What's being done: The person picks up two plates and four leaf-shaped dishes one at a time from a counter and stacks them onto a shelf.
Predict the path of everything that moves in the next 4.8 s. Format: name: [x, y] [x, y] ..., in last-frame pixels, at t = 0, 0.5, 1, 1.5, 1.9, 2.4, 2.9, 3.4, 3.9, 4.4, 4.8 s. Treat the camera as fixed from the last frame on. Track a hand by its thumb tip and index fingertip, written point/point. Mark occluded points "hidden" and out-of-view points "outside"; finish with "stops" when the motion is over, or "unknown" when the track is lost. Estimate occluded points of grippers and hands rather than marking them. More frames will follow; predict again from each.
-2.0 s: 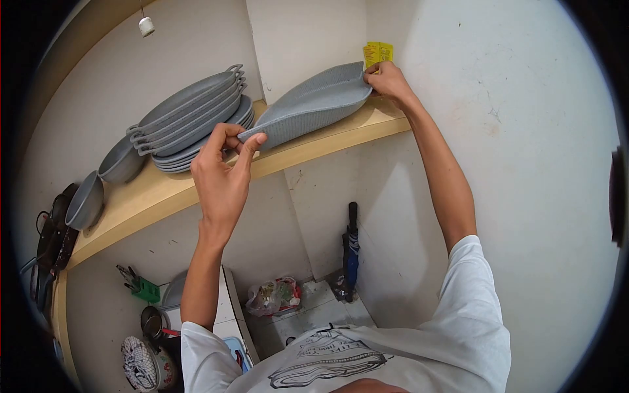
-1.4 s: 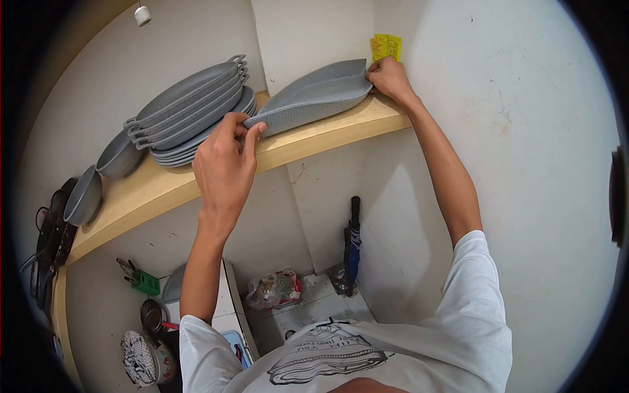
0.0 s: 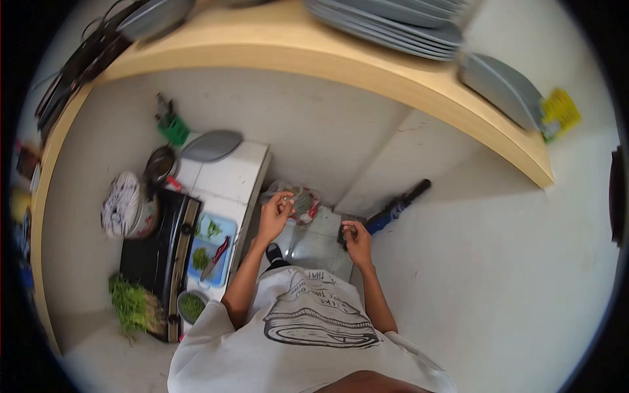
gray leaf-shaped dish: [211, 145] [211, 145] [211, 145] [211, 145] [206, 146] [207, 146] [205, 145] [213, 162] [261, 191] [340, 210] [419, 225]
left hand: [291, 202]/[292, 195] [222, 212]/[224, 209] [198, 206]/[201, 203] [192, 164]/[187, 164] [197, 155]/[192, 159] [203, 157]/[201, 161] [201, 155]/[197, 159] [183, 159]/[177, 158] [209, 190]/[214, 183] [270, 207]/[268, 201] [319, 218]/[309, 203]
right hand: [347, 228]/[345, 223] [273, 219]/[272, 218] [240, 209]/[240, 210] [240, 157]/[241, 158] [238, 140]/[242, 135] [240, 137]/[239, 134] [236, 137]/[236, 137] [263, 159]/[265, 159] [315, 196]/[323, 193] [393, 223]/[411, 212] [475, 249]/[497, 232]

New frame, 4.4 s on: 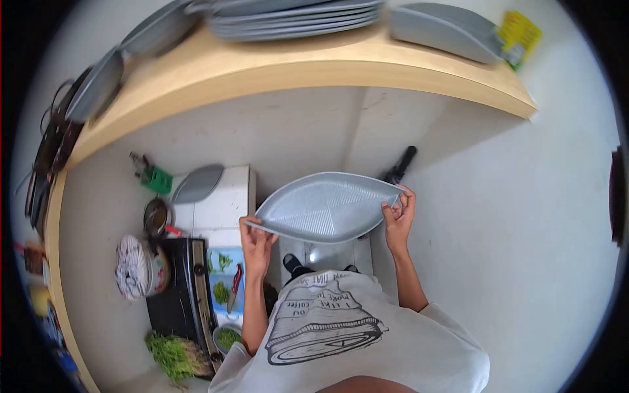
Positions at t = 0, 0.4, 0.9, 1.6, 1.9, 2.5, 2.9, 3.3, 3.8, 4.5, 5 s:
gray leaf-shaped dish: [327, 208] [398, 201] [506, 81] [465, 5] [459, 12] [461, 19] [463, 20] [451, 20] stops
left hand: [260, 228]/[257, 222] [297, 229]/[286, 216] [358, 103]/[350, 92] outside [435, 2]/outside [433, 16]/outside [420, 21]/outside [384, 106]/[401, 79] [277, 225]/[278, 220] [212, 237]/[214, 233] [188, 219]/[191, 219]
right hand: [385, 203]/[399, 186] [473, 207]/[492, 181] [573, 111]/[567, 92] [514, 28]/[513, 30] [507, 32]/[507, 32] [505, 40]/[509, 39] [504, 42]/[505, 41] [524, 117]/[521, 115] [328, 221]/[325, 220] [247, 237]/[248, 236] [245, 202]/[247, 206]

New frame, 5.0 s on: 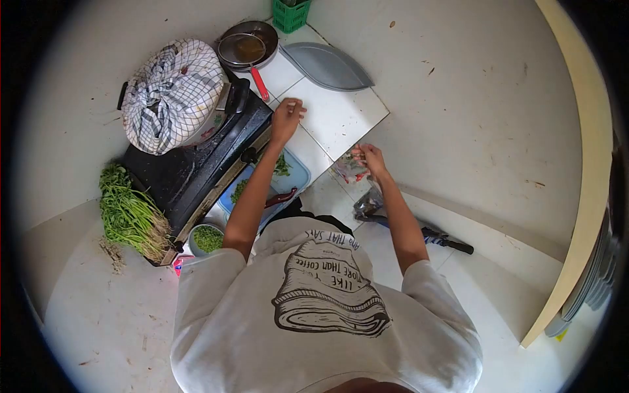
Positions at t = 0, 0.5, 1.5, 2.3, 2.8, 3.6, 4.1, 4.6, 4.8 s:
gray leaf-shaped dish: [327, 66] [329, 67] [329, 72] [354, 144] [407, 217] [460, 311] [497, 354] [553, 359] [569, 342]
left hand: [301, 101]/[301, 102] [309, 66]/[306, 77] [307, 70]/[302, 78] [320, 136]/[284, 107] [372, 215]/[365, 179] [451, 311]/[457, 288] [491, 354]/[498, 344] unknown
right hand: [362, 145]/[356, 147] [367, 94]/[376, 85] [372, 97]/[375, 95] [410, 171]/[408, 162] [450, 248]/[448, 237] [469, 334]/[472, 324] [489, 380]/[501, 367] [547, 369]/[551, 361] [561, 349]/[564, 340]

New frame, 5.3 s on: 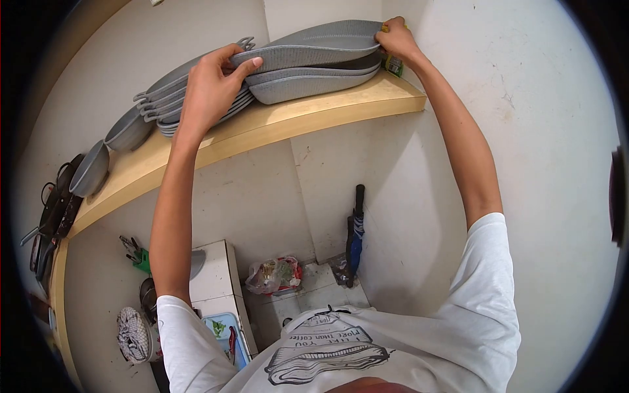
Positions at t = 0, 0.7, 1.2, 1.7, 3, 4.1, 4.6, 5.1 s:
gray leaf-shaped dish: [313, 45] [313, 55] stops
left hand: [259, 60]/[244, 64] [267, 70]/[245, 83] [272, 79]/[249, 57] [289, 243]/[287, 240] [204, 312]/[206, 310] [187, 274]/[188, 281] [191, 282]/[187, 286] [196, 287]/[189, 288]
right hand: [379, 35]/[388, 28] [373, 48]/[396, 28] [387, 51]/[398, 45] [327, 239]/[325, 238] [219, 304]/[217, 303] [204, 253]/[202, 248] [204, 260]/[204, 259] [215, 266]/[217, 268]

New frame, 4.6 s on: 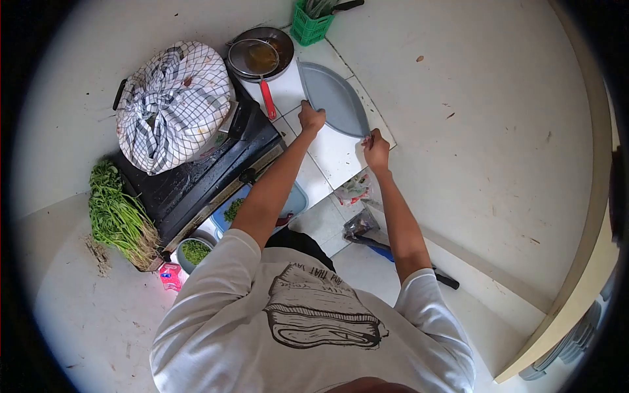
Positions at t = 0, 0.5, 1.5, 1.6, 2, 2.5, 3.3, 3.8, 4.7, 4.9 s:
gray leaf-shaped dish: [334, 99] [350, 145] [398, 278] [405, 289] [431, 335] outside [535, 389] [537, 381] [534, 381] [527, 389]
left hand: [319, 111]/[308, 105] [332, 157]/[320, 134] [379, 285]/[377, 253] [385, 295]/[385, 268] [420, 343]/[430, 325] outside/[484, 392] unknown
right hand: [368, 137]/[370, 137] [382, 192]/[377, 187] [423, 302]/[416, 297] [427, 314]/[421, 310] [436, 356]/[435, 352] outside [539, 372]/[537, 368] [539, 363]/[539, 359] [536, 359]/[540, 355] [537, 366]/[536, 364]

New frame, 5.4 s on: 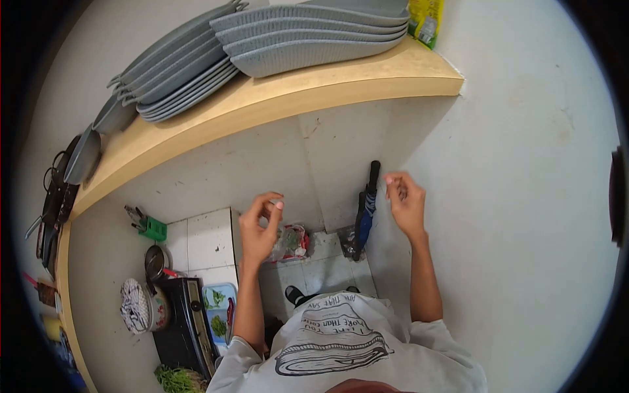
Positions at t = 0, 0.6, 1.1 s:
left hand: [280, 204]/[280, 200] [296, 270]/[296, 268] [255, 294]/[256, 293]
right hand: [390, 178]/[386, 181] [337, 249]/[336, 250] [287, 274]/[288, 275]

